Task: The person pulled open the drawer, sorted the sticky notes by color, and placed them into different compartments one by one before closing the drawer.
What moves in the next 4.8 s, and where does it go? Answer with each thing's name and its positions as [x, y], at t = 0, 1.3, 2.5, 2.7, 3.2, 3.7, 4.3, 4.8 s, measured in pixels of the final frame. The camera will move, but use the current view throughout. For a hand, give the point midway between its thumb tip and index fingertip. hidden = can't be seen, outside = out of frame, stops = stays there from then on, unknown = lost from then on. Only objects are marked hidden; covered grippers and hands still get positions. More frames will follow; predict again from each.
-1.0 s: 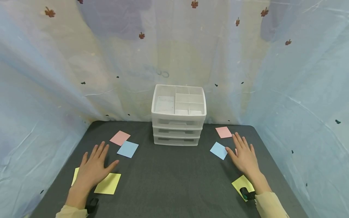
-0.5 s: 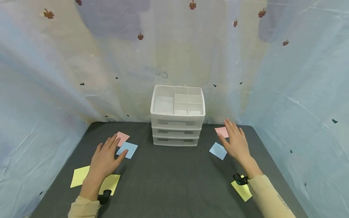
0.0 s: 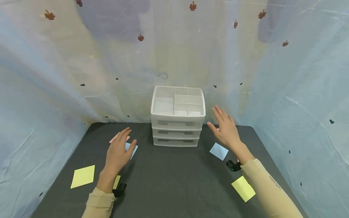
clear plastic drawer: [177, 124] [177, 124] [177, 123] [177, 123] [177, 123] [177, 125] [177, 128] [177, 132]
left hand: [130, 136] [160, 127] [173, 125] [172, 125] [171, 126] [171, 128] [171, 132] [171, 136]
right hand: [208, 116] [198, 104] unknown

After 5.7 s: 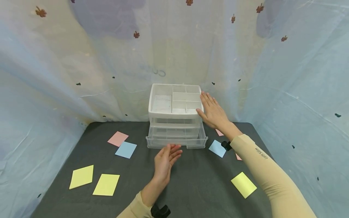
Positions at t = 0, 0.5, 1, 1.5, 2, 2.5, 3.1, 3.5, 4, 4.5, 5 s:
left hand: [170, 145] [170, 148] [170, 148] [162, 150] [145, 148] [126, 140] [121, 137] [123, 140] [123, 141] [125, 145] [126, 148]

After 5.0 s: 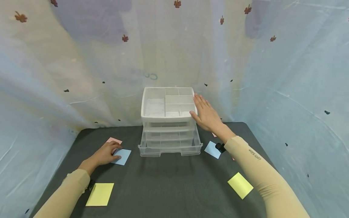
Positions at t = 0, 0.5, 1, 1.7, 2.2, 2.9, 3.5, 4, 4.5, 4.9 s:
blue sticky note: [121, 157] [121, 157] [120, 157] [120, 157] [119, 157] [120, 151] [124, 138] [127, 127] [143, 126] [159, 125]
left hand: [119, 154] [119, 155] [119, 154] [118, 152] [116, 150] [114, 145] [114, 132] [113, 123] [131, 120] [147, 120]

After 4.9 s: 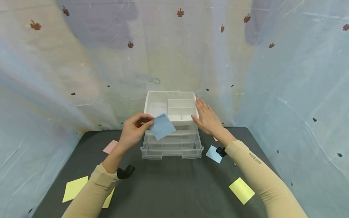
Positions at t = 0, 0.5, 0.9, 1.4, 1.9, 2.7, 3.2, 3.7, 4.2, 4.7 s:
blue sticky note: [162, 127] [175, 130] [182, 137] [185, 143] [186, 145] stops
left hand: [150, 122] [165, 125] [176, 131] [181, 136] [182, 138] [181, 142] [182, 140] [177, 124] [157, 110] [149, 107]

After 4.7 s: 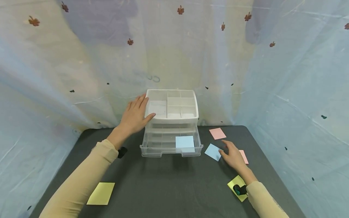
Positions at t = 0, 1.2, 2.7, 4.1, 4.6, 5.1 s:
blue sticky note: [214, 152] [213, 152] [213, 152] [218, 138] [217, 132] [209, 129]
right hand: [219, 146] [215, 152] [217, 147] [224, 133] [223, 126] [215, 124]

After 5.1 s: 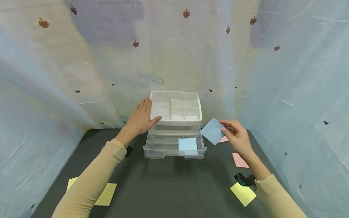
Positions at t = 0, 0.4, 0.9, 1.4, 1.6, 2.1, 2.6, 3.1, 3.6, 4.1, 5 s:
blue sticky note: [213, 131] [203, 131] [189, 133] [178, 136] [175, 138] [170, 141] [168, 143] stops
right hand: [219, 126] [208, 125] [193, 128] [180, 129] [176, 131] [170, 134] [167, 137] [166, 137] [166, 139] [166, 140] [170, 134]

